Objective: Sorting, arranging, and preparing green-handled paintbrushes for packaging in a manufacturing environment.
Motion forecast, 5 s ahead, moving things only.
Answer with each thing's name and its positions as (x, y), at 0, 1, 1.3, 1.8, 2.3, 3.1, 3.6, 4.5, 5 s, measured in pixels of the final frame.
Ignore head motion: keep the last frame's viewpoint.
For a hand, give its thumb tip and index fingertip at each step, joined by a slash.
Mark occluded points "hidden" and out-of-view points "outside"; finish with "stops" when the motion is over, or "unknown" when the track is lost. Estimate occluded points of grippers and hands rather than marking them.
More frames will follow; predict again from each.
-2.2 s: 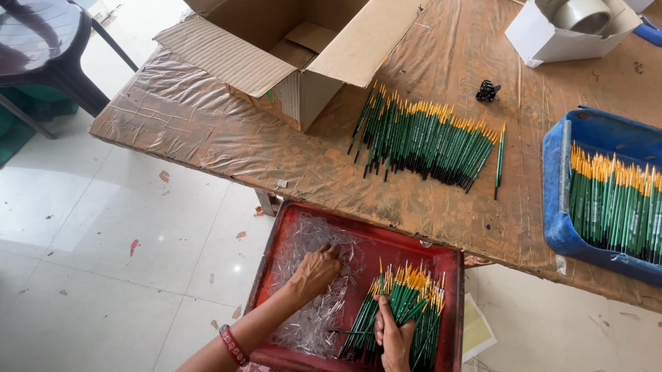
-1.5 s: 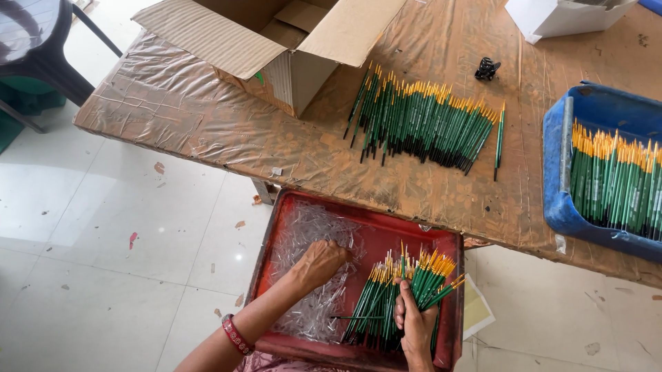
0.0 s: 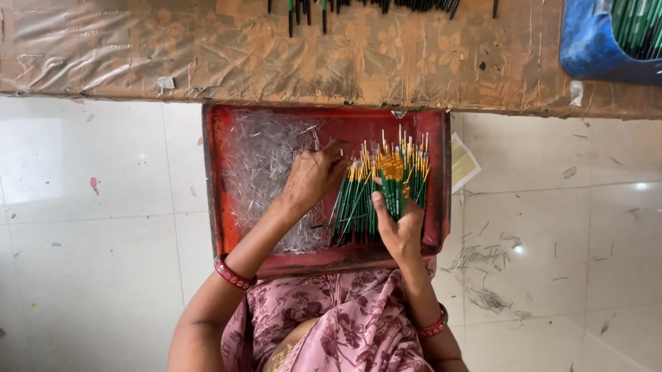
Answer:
small bunch of uncapped green paintbrushes: (393, 191) (383, 195) (401, 197) (407, 205) (403, 187) (405, 209) (390, 199) (371, 189) (395, 191)
left hand: (349, 159)/(346, 149) (352, 160)/(353, 145) (357, 171)/(364, 157) (356, 157)/(367, 154) (345, 165)/(345, 150) (353, 157)/(364, 156) (343, 167)/(346, 147) (351, 206)/(345, 185) (325, 190)/(328, 170)
right hand: (376, 196)/(374, 186) (371, 198)/(373, 196) (381, 195)/(375, 184) (375, 211)/(374, 202) (380, 190)/(379, 179) (374, 214)/(377, 208) (382, 202)/(380, 197) (366, 196)/(373, 193) (365, 194)/(367, 193)

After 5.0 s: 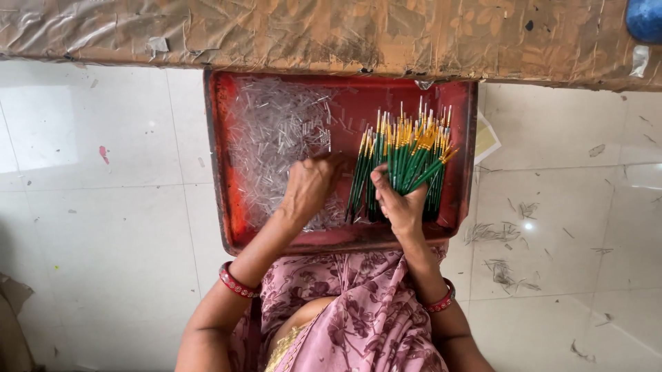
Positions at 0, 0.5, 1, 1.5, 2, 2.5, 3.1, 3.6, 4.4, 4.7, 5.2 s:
small bunch of uncapped green paintbrushes: (410, 172) (389, 177) (404, 173) (413, 182) (419, 191) (414, 175) (420, 193) (415, 176) (411, 191) (403, 176) (417, 190)
left hand: (333, 168)/(338, 146) (309, 145)/(312, 149) (312, 138)/(314, 138) (363, 150)/(370, 137) (365, 139)/(378, 137) (356, 144)/(366, 131) (361, 133)/(376, 129) (359, 146)/(357, 135) (370, 156)/(376, 152) (362, 150)/(361, 136) (362, 135)/(375, 131)
right hand: (377, 174)/(379, 173) (359, 181)/(360, 182) (374, 176)/(371, 168) (389, 184)/(380, 187) (385, 193)/(383, 193) (390, 180)/(387, 169) (386, 197)/(389, 190) (394, 178)/(390, 171) (385, 192)/(384, 187) (388, 180)/(385, 169) (386, 196)/(387, 187)

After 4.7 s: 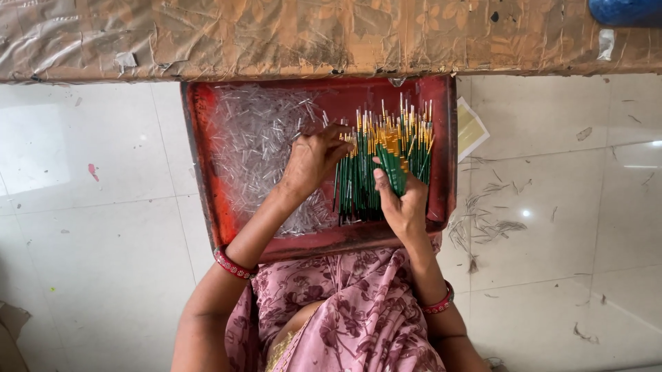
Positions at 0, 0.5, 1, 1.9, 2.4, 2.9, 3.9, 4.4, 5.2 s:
small bunch of uncapped green paintbrushes: (393, 168) (407, 182) (400, 171) (518, 135) hidden hidden hidden hidden hidden
thick bundle of capped green paintbrushes: hidden hidden hidden (378, 160) (378, 160) (378, 160) (366, 149) (370, 144) (362, 162)
left hand: (350, 144)/(349, 131) (347, 130)/(361, 125) (330, 132)/(326, 115) (345, 160)/(338, 145) (333, 177)/(328, 158) (337, 170)/(333, 153) (354, 165)/(348, 164) (359, 181)/(362, 183) (370, 194)/(380, 121)
right hand: (377, 173)/(375, 163) (378, 189)/(378, 180) (391, 173)/(398, 164) (475, 126)/(475, 123) outside outside (362, 179)/(392, 149) (391, 169)/(397, 131) (345, 180)/(358, 135)

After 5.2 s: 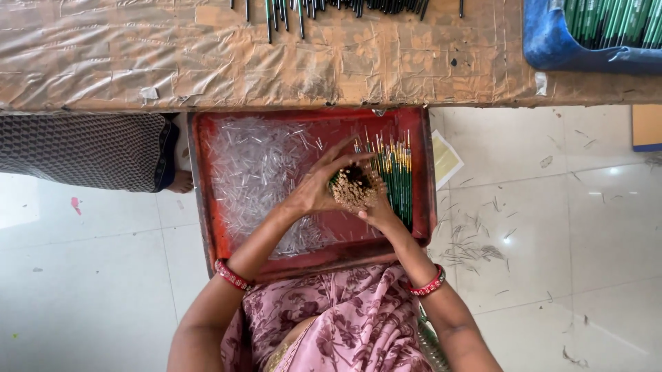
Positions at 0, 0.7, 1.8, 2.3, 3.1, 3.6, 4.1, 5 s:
thick bundle of capped green paintbrushes: (355, 188) (368, 175) outside outside (445, 84) outside (492, 25) (521, 4)
left hand: (364, 215)/(371, 152) (359, 191)/(361, 150) outside outside (451, 124)/(539, 2) outside outside outside
right hand: (338, 205)/(350, 165) (360, 184)/(364, 177) outside (396, 40)/outside (360, 204)/(387, 197) outside outside outside

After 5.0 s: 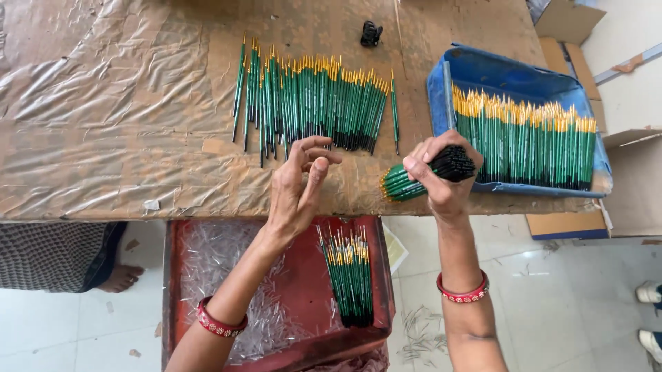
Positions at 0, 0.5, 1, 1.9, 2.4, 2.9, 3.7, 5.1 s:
thick bundle of capped green paintbrushes: (426, 174) (413, 164) (410, 151) (86, 3) hidden hidden hidden hidden
bundle of capped green paintbrushes: (350, 281) (350, 281) (350, 281) (350, 281) (351, 258) (346, 253) (356, 275) (354, 255)
left hand: (325, 157)/(325, 138) (325, 161)/(323, 148) (352, 199)/(362, 210) (105, 30)/outside unknown
right hand: (412, 158)/(431, 156) (406, 166)/(425, 164) (391, 154)/(411, 150) (343, 244)/(349, 234) (333, 276)/(367, 246) (344, 268)/(362, 242) (344, 271)/(361, 253) (340, 266)/(341, 258)

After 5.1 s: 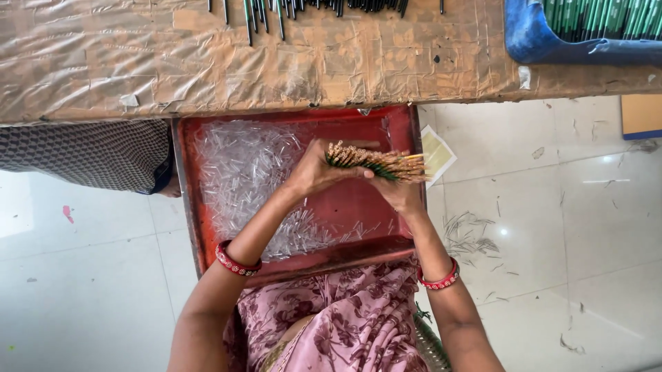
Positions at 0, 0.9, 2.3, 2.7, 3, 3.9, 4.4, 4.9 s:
bundle of capped green paintbrushes: (376, 165) (375, 160) (415, 169) (525, 32) (489, 39) (494, 41) (486, 56) (371, 136)
left hand: (365, 176)/(372, 153) (391, 190)/(367, 109) (411, 201)/(465, 177) (336, 108)/(371, 120) (336, 134)/(355, 145) (357, 156)/(367, 166) (359, 168)/(365, 179) (352, 109)/(369, 138)
right hand: (365, 178)/(367, 170) (370, 164)/(366, 145) (330, 242)/(354, 237) outside/(573, 8) outside/(480, 4) (465, 9)/(493, 16) (448, 36)/(475, 36) (328, 180)/(341, 181)

